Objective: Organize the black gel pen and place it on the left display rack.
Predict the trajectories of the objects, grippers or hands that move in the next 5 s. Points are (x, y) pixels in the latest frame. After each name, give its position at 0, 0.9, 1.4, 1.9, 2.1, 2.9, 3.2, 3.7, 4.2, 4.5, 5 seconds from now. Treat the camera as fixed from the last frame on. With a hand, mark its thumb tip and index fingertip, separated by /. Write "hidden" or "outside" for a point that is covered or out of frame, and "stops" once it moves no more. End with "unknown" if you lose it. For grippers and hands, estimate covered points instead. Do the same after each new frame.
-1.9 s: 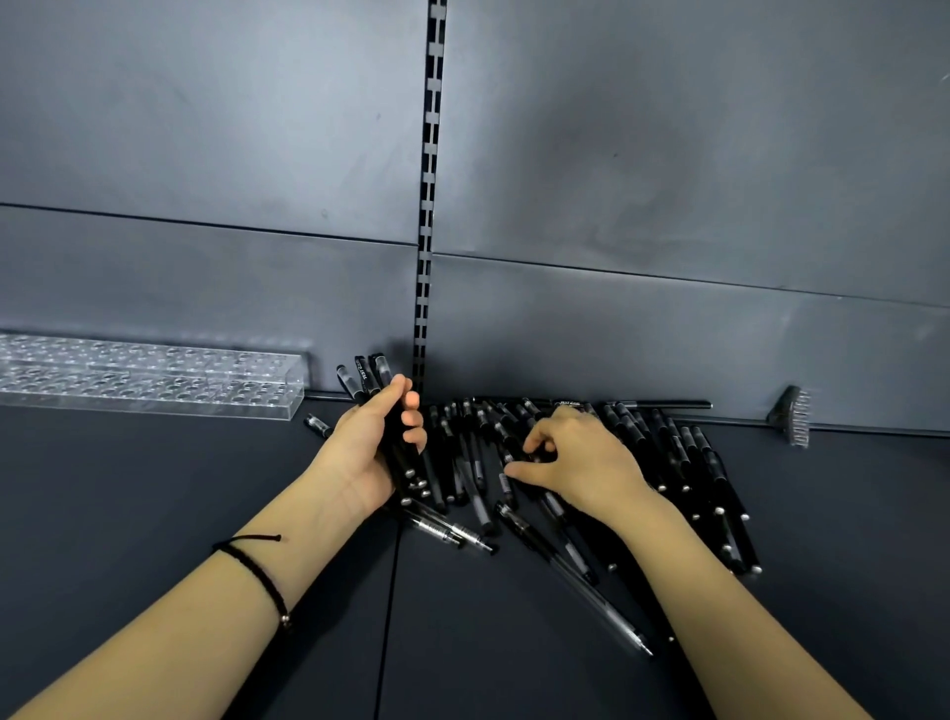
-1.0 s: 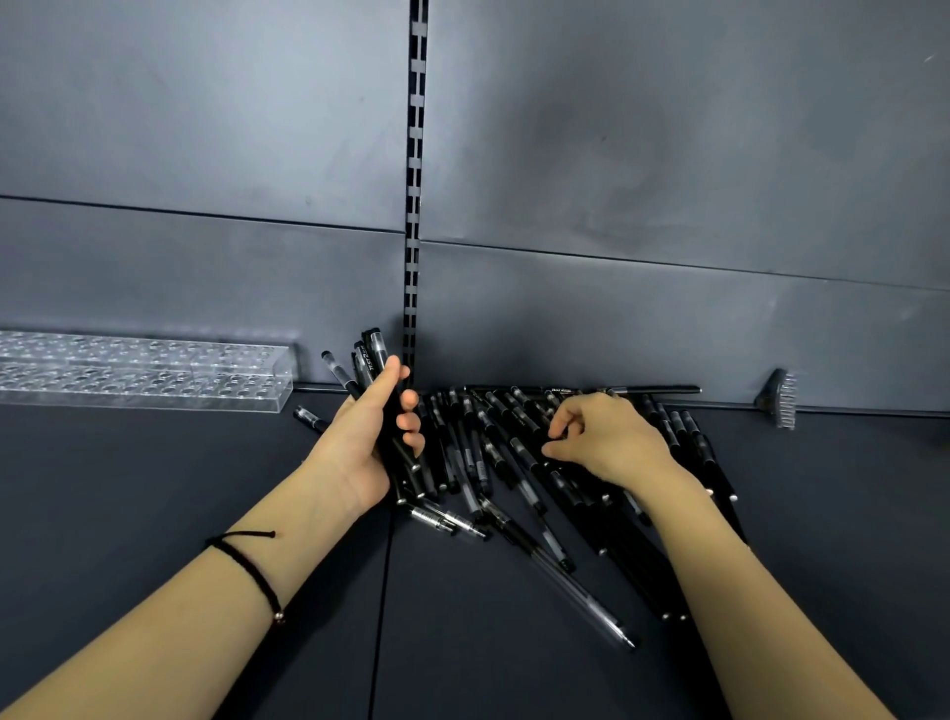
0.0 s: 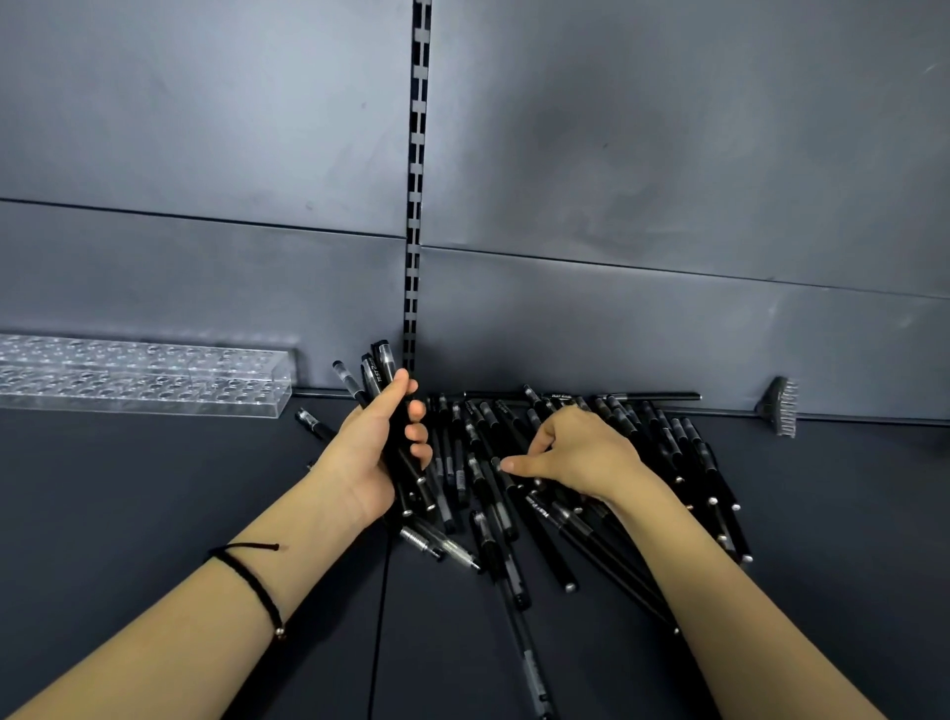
bunch of black gel pens: (393, 428) (406, 437) (436, 423) (432, 452) (433, 450) (439, 454) (451, 470) (436, 433) (428, 437) (438, 451) (423, 442)
few black gel pens: (601, 561) (601, 561) (601, 561) (601, 561) (601, 561) (583, 504) (504, 407) (461, 395) hidden hidden hidden
left hand: (415, 368)/(422, 389) (437, 394)/(440, 397) (449, 387)/(473, 395) (462, 391)/(462, 406) (462, 390)/(464, 408) (480, 404)/(482, 418) (489, 409)/(527, 438) (484, 422)/(496, 406) (464, 379)/(470, 415) (481, 412)/(493, 414) (465, 400)/(484, 400)
right hand: (498, 462)/(531, 471) (506, 455)/(536, 473) (464, 444)/(471, 456) (550, 527)/(585, 518) (578, 517)/(618, 505) (551, 501)/(608, 503) (485, 394)/(492, 411) (528, 407)/(535, 424) (521, 457)/(538, 449) (528, 457)/(545, 454) (468, 417)/(465, 433)

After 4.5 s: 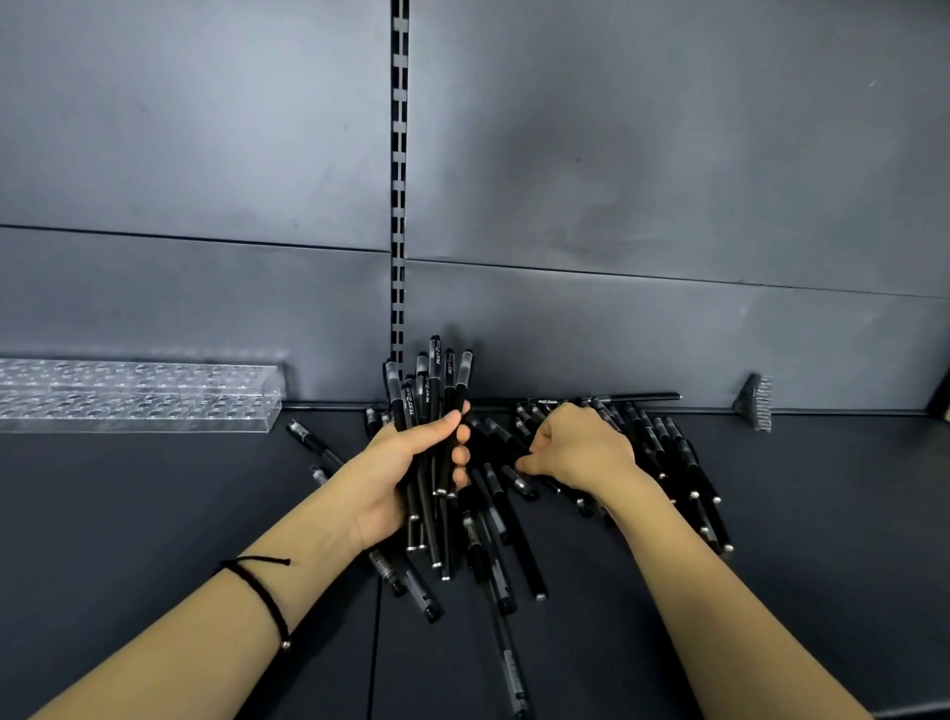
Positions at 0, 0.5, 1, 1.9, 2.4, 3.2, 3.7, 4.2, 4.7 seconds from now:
bunch of black gel pens: (429, 457) (414, 449) (412, 443) (416, 455) (384, 431) (400, 453) (445, 476) (427, 459) (446, 474)
black gel pen: (517, 536) (517, 536) (517, 536) (517, 536) (517, 536) (517, 536) (517, 536) (570, 543) (489, 456)
left hand: (469, 418)/(481, 419) (453, 407)/(472, 407) (447, 407)/(461, 409) (466, 417)/(464, 421) (425, 386)/(426, 387) (439, 409)/(448, 412) (495, 445)/(514, 446) (476, 437)/(477, 433) (489, 438)/(504, 447)
right hand: (517, 461)/(533, 457) (457, 424)/(454, 439) (530, 386)/(534, 408) (513, 462)/(550, 468) (478, 467)/(500, 466) (537, 367)/(539, 374) (501, 376)/(491, 406) (494, 491)/(528, 488) (495, 380)/(495, 405)

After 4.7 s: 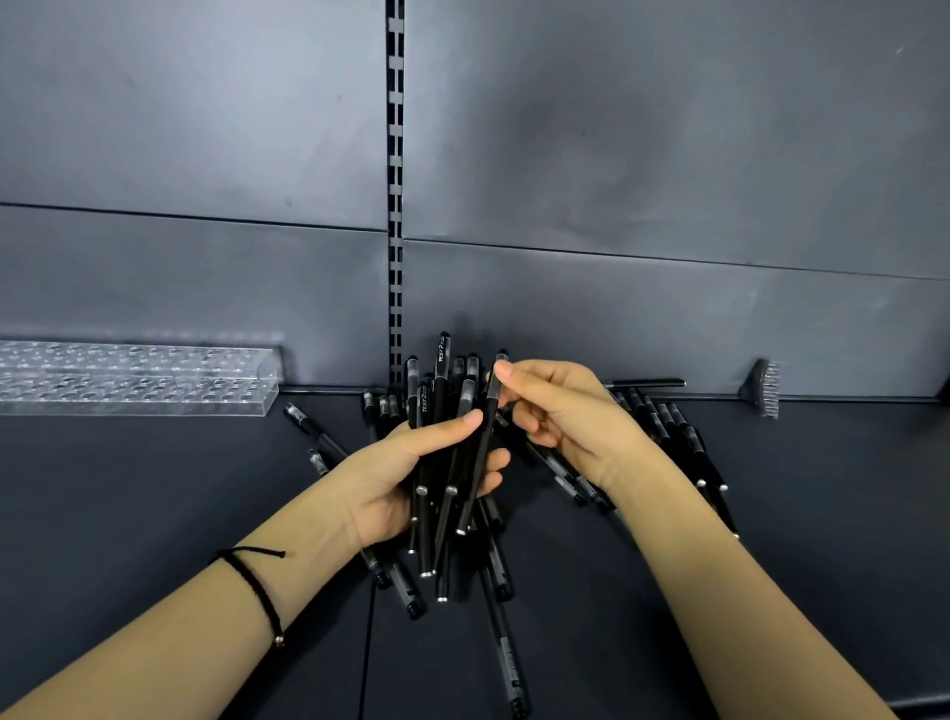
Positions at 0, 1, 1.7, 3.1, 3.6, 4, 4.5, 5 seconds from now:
bunch of black gel pens: (442, 460) (561, 393) (619, 445) (575, 423) (569, 422) (561, 419) (583, 424) (549, 393)
pair of black gel pens: hidden hidden hidden hidden (657, 448) (630, 399) (622, 438) hidden
left hand: (486, 424)/(502, 432) (608, 421)/(597, 370) (650, 493)/(638, 456) (629, 409)/(620, 402) (619, 410)/(617, 400) (605, 398)/(606, 408) (625, 408)/(628, 407) (601, 375)/(588, 370)
right hand: (494, 364)/(493, 389) (626, 228)/(562, 210) (636, 341)/(615, 356) (618, 433)/(652, 441) (623, 445)/(681, 428) (621, 401)/(608, 425) (601, 447)/(621, 462) (624, 401)/(621, 436)

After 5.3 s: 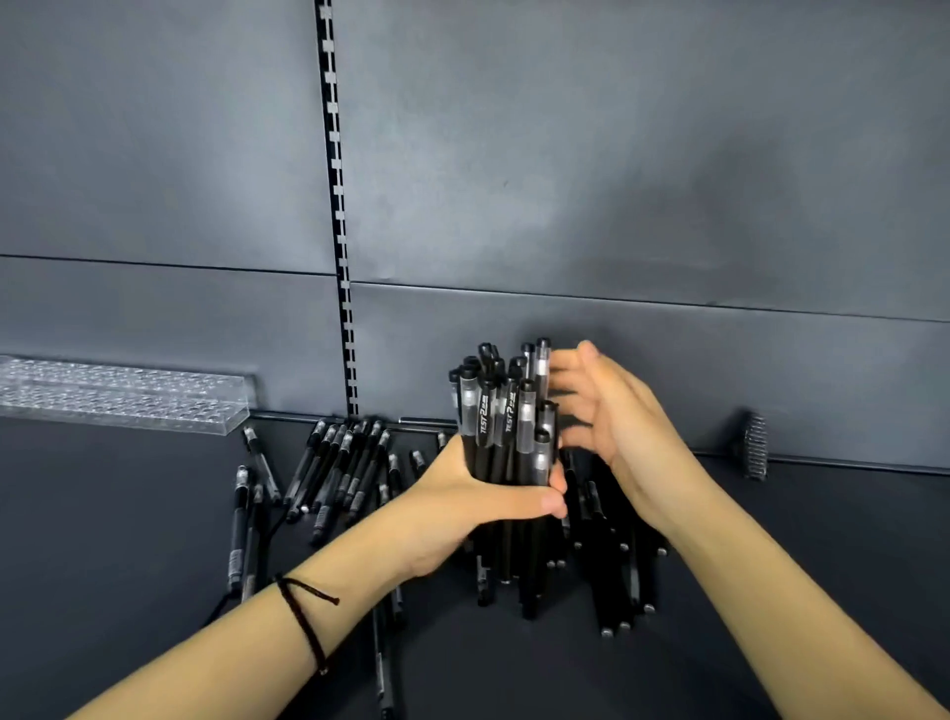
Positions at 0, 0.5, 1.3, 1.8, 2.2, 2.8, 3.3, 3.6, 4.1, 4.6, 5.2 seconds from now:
bunch of black gel pens: (508, 453) (551, 501) (552, 461) (555, 507) (502, 462) (508, 462) (539, 441) (536, 463) (554, 480) (571, 488) (533, 463)
pair of black gel pens: hidden hidden hidden hidden hidden (668, 535) (674, 529) (653, 466) (607, 476) (609, 464) hidden
left hand: (564, 505)/(560, 480) (588, 572)/(599, 527) (601, 531)/(600, 497) (584, 574)/(585, 536) (562, 489)/(542, 489) (562, 482)/(546, 498) (595, 444)/(587, 451) (588, 466)/(590, 464) (600, 472)/(635, 480) (617, 518)/(636, 498) (582, 441)/(575, 456)
right hand: (571, 338)/(531, 362) (539, 390)/(501, 413) (567, 335)/(512, 359) (523, 399)/(498, 429) (612, 457)/(635, 478) (603, 496)/(661, 490) (621, 482)/(659, 484) (632, 417)/(624, 430) (594, 429)/(608, 446) (610, 406)/(611, 390) (606, 481)/(633, 490)

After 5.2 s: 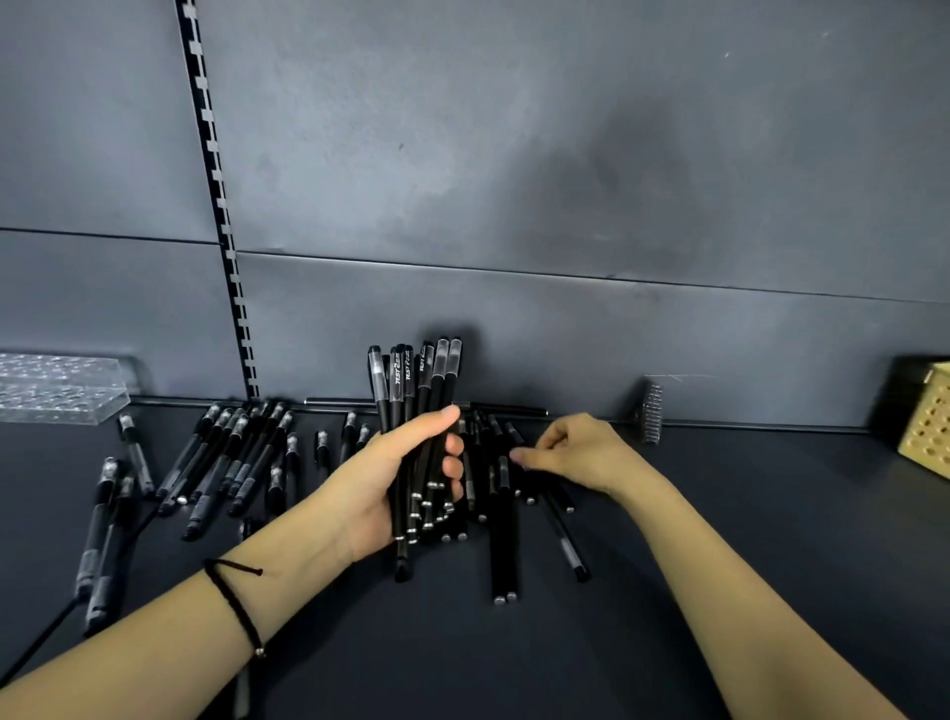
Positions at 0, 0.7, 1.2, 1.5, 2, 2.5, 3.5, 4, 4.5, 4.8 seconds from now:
bunch of black gel pens: (419, 438) (408, 437) (415, 441) (420, 443) (421, 444) (433, 453) (401, 422) (436, 457) (444, 442) (470, 446)
transparent gel pen: (563, 534) (612, 497) (619, 507) stops
few black gel pens: (502, 534) (502, 534) (502, 534) (502, 534) (502, 534) (502, 534) (552, 534) (481, 429) hidden hidden
left hand: (468, 414)/(462, 429) (459, 425)/(462, 428) (466, 433)/(466, 444) (469, 436)/(468, 445) (473, 440)/(474, 443) (474, 445)/(502, 459) (454, 429)/(457, 391) (473, 461)/(498, 463) (496, 484)/(496, 425) (506, 513)/(505, 426)
right hand: (508, 453)/(536, 459) (541, 470)/(567, 456) (539, 431)/(555, 432) (508, 454)/(526, 456) (520, 479)/(532, 461) (476, 417)/(479, 421) (506, 521)/(530, 511) (481, 406)/(481, 421) (466, 404)/(494, 391) (489, 373)/(503, 291)

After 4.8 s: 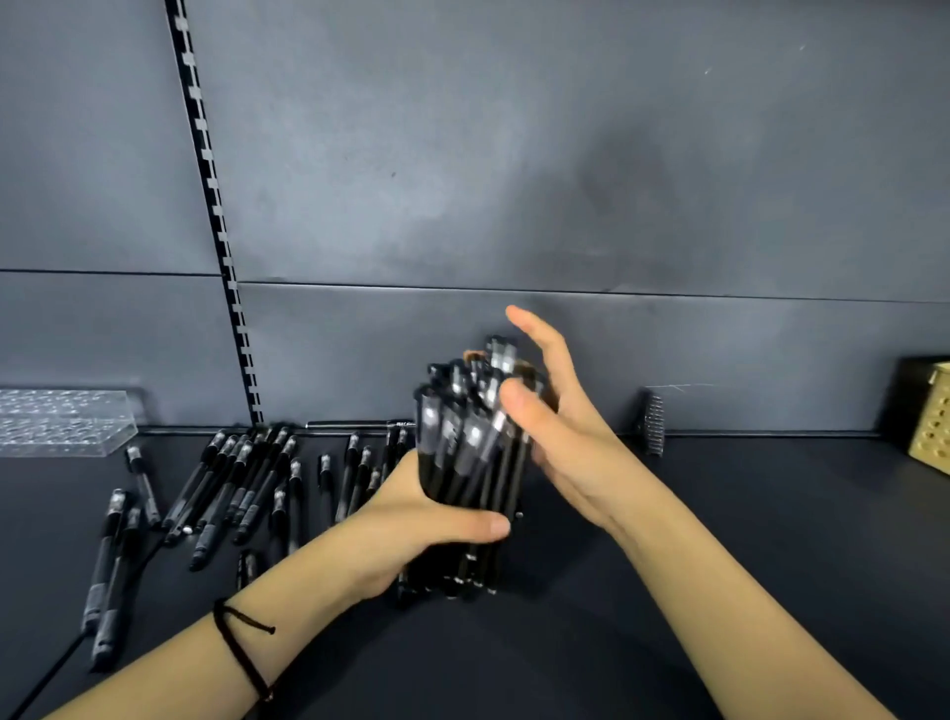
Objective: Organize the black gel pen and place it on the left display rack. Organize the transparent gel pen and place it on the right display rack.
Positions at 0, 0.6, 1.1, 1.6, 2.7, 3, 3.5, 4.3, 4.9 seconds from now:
bunch of black gel pens: (468, 468) (470, 472) (464, 472) outside outside outside outside outside outside
left hand: (506, 534)/(503, 445) (522, 542)/(525, 471) (527, 508)/(523, 466) (103, 556)/(189, 502) outside outside outside outside outside
right hand: (481, 396)/(495, 312) (411, 461)/(433, 386) (445, 370)/(468, 345) (66, 362)/(82, 267) outside outside outside outside outside

